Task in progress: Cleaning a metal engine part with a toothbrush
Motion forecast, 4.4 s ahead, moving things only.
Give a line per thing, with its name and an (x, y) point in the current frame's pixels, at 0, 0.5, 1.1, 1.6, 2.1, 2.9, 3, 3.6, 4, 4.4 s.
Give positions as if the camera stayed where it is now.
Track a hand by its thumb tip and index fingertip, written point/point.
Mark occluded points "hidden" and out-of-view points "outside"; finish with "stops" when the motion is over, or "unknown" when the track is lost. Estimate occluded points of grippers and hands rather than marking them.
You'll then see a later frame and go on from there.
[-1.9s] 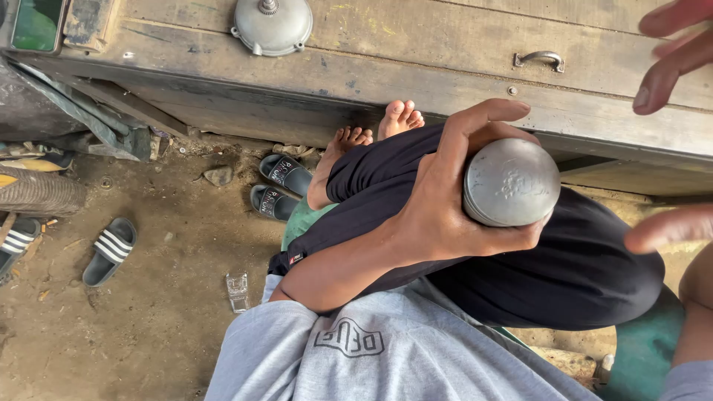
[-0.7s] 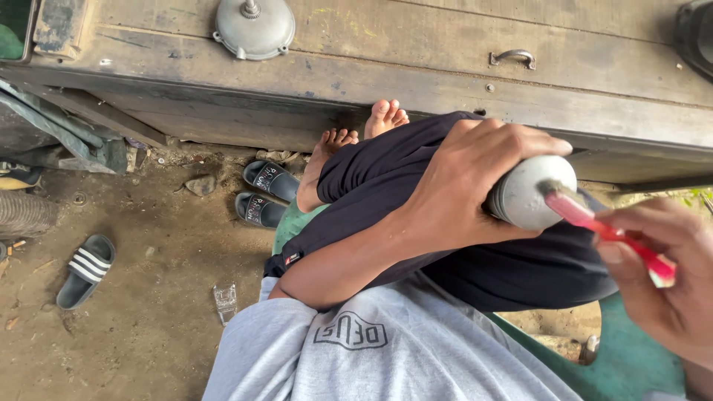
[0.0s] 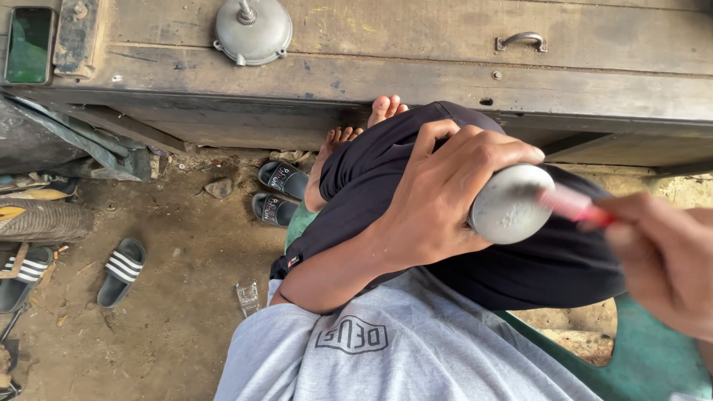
domed cylindrical metal engine part: (510, 204) (507, 228) (500, 228) (505, 225) (493, 221) (505, 227) (508, 226) (508, 224) (505, 223) (477, 213)
pink-red toothbrush: (604, 217) (594, 225) (582, 234) (580, 210) (604, 237) (561, 219) (559, 215) (556, 214) (574, 213) (581, 225)
left hand: (534, 217)/(533, 158) (528, 250)/(532, 180) (519, 234)/(523, 180) (519, 228)/(524, 179) (511, 236)/(513, 175) (523, 238)/(530, 183) (524, 238)/(531, 183) (524, 236)/(530, 180) (523, 243)/(527, 175) (505, 220)/(495, 166)
right hand: (607, 234)/(581, 229) (597, 243)/(572, 226) (597, 236)/(573, 234) (591, 221)/(573, 225) (622, 245)/(601, 246) (583, 229)/(568, 225) (577, 227)/(567, 226) (574, 228)/(561, 223) (593, 224)/(578, 220) (594, 235)/(585, 229)

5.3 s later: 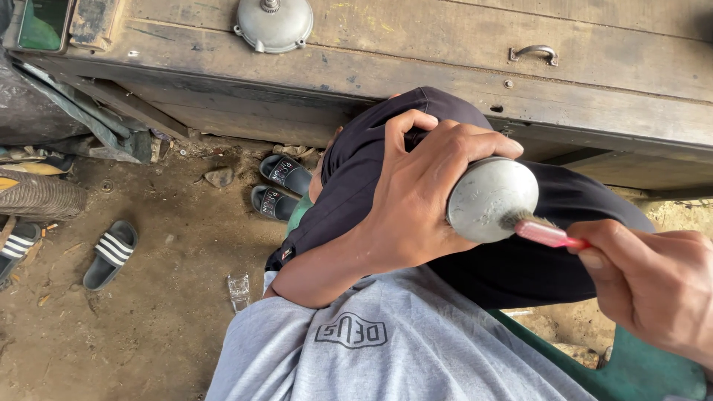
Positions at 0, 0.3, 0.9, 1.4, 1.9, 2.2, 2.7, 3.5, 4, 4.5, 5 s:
domed cylindrical metal engine part: (491, 199) (497, 200) (509, 197) (495, 196) (502, 198) (502, 195) (493, 201) (504, 205) (497, 206) (498, 209) (507, 216)
pink-red toothbrush: (577, 243) (553, 251) (534, 255) (591, 211) (530, 261) (540, 252) (555, 253) (562, 247) (576, 235) (584, 234) (562, 259)
left hand: (522, 213)/(510, 154) (534, 237)/(514, 153) (539, 230)/(525, 152) (522, 207)/(515, 151) (530, 226)/(521, 152) (539, 238)/(520, 150) (526, 228)/(514, 155) (531, 226)/(526, 163) (521, 228)/(525, 167) (522, 235)/(527, 169) (533, 231)/(537, 177)
right hand: (588, 249)/(571, 240) (569, 254)/(555, 244) (559, 253)/(549, 243) (604, 221)/(588, 211) (552, 262)/(545, 250) (566, 251)/(553, 245) (577, 253)/(558, 238) (585, 244)/(565, 230) (586, 240)/(565, 226) (589, 247)/(564, 237) (580, 256)/(562, 245)

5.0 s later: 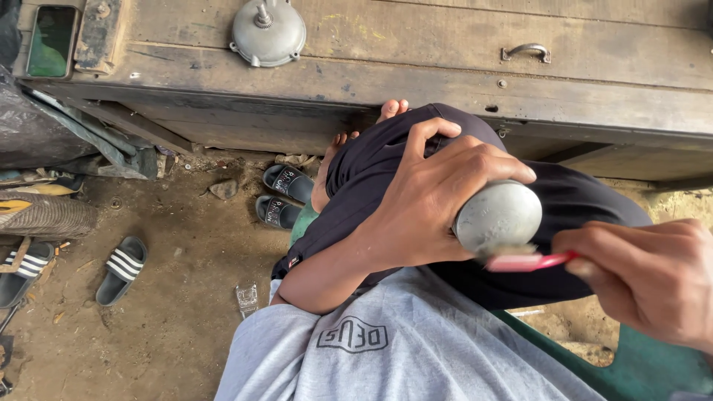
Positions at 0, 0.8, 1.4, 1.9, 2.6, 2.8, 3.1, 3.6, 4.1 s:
pink-red toothbrush: (557, 258) (581, 235) (592, 218) (591, 216) (556, 252) (560, 250) (564, 247) (572, 240) (586, 222)
right hand: (574, 255)/(557, 244) (593, 242)/(570, 232) (592, 232)/(573, 223) (593, 232)/(574, 219) (576, 251)/(557, 239) (572, 257)/(553, 247) (583, 244)/(561, 230) (582, 243)/(562, 231) (587, 237)/(566, 226)

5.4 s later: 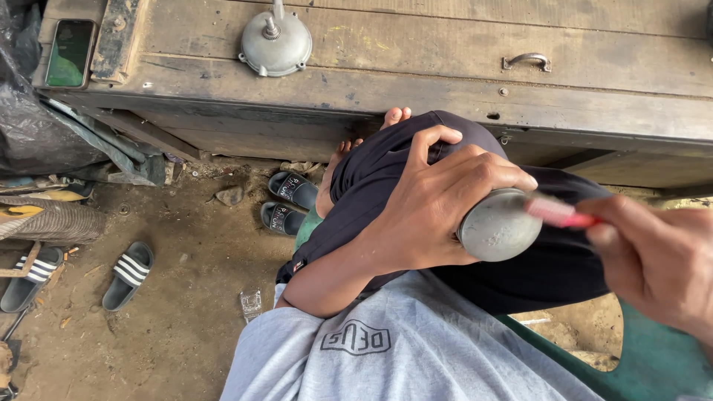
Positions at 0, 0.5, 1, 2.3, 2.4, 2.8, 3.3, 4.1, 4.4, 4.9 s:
pink-red toothbrush: (587, 221) (559, 256) (576, 240) (584, 227) (560, 256) (573, 243) (563, 251) (589, 207) (577, 222) (587, 228)
right hand: (591, 228)/(576, 218) (576, 255)/(557, 239) (581, 248)/(560, 237) (587, 245)/(565, 233) (572, 257)/(553, 246) (583, 248)/(565, 237) (579, 253)/(560, 237) (593, 220)/(568, 221) (590, 224)/(571, 220) (598, 229)/(585, 213)

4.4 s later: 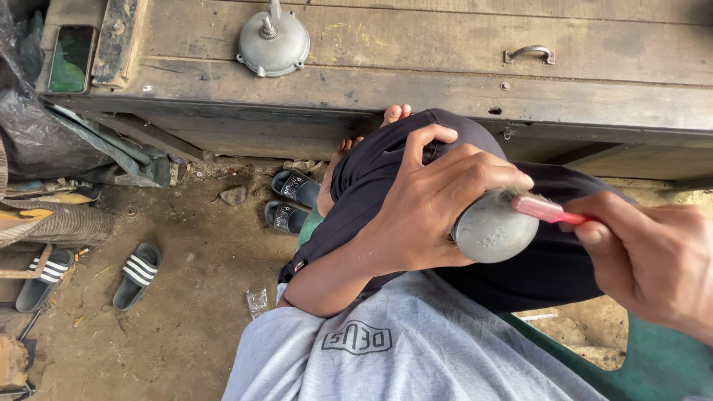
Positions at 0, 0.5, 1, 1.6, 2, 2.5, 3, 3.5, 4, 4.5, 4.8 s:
pink-red toothbrush: (577, 219) (588, 225) (606, 224) (595, 215) (592, 223) (595, 214) (587, 230) (597, 226) (589, 225) (586, 225) (590, 212)
right hand: (590, 222)/(571, 217) (599, 226)/(586, 210) (611, 227)/(596, 213) (610, 226)/(597, 213) (610, 226)/(593, 214) (606, 224)/(594, 214) (604, 235)/(585, 220) (605, 228)/(588, 211) stops

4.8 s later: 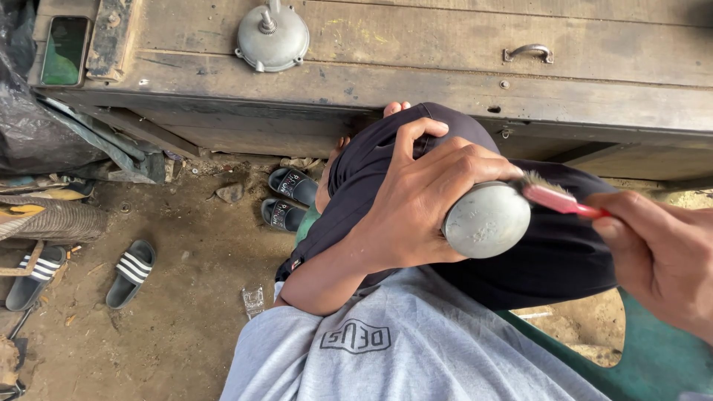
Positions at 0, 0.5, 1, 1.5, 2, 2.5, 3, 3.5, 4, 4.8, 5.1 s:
pink-red toothbrush: (590, 212) (590, 215) (577, 239) (598, 255) (579, 232) (579, 226) (562, 245) (542, 264) (557, 257) (566, 242) (546, 263)
left hand: (503, 222)/(515, 178) (507, 222)/(515, 178) (511, 225)/(515, 178) (512, 225)/(515, 179) (513, 231)/(517, 180) (513, 228)/(516, 181) (514, 233)/(517, 180) (519, 251)/(515, 178) (512, 242)/(517, 181) (504, 236)/(512, 183) (515, 255)/(514, 186)
right hand: (604, 225)/(586, 209) (605, 227)/(590, 215) (599, 241)/(577, 226) (600, 245)/(577, 235) (579, 242)/(563, 229) (584, 238)/(567, 222) (572, 248)/(555, 233) (562, 262)/(549, 246) (576, 255)/(555, 240) (580, 246)/(561, 232) (564, 261)/(548, 246)

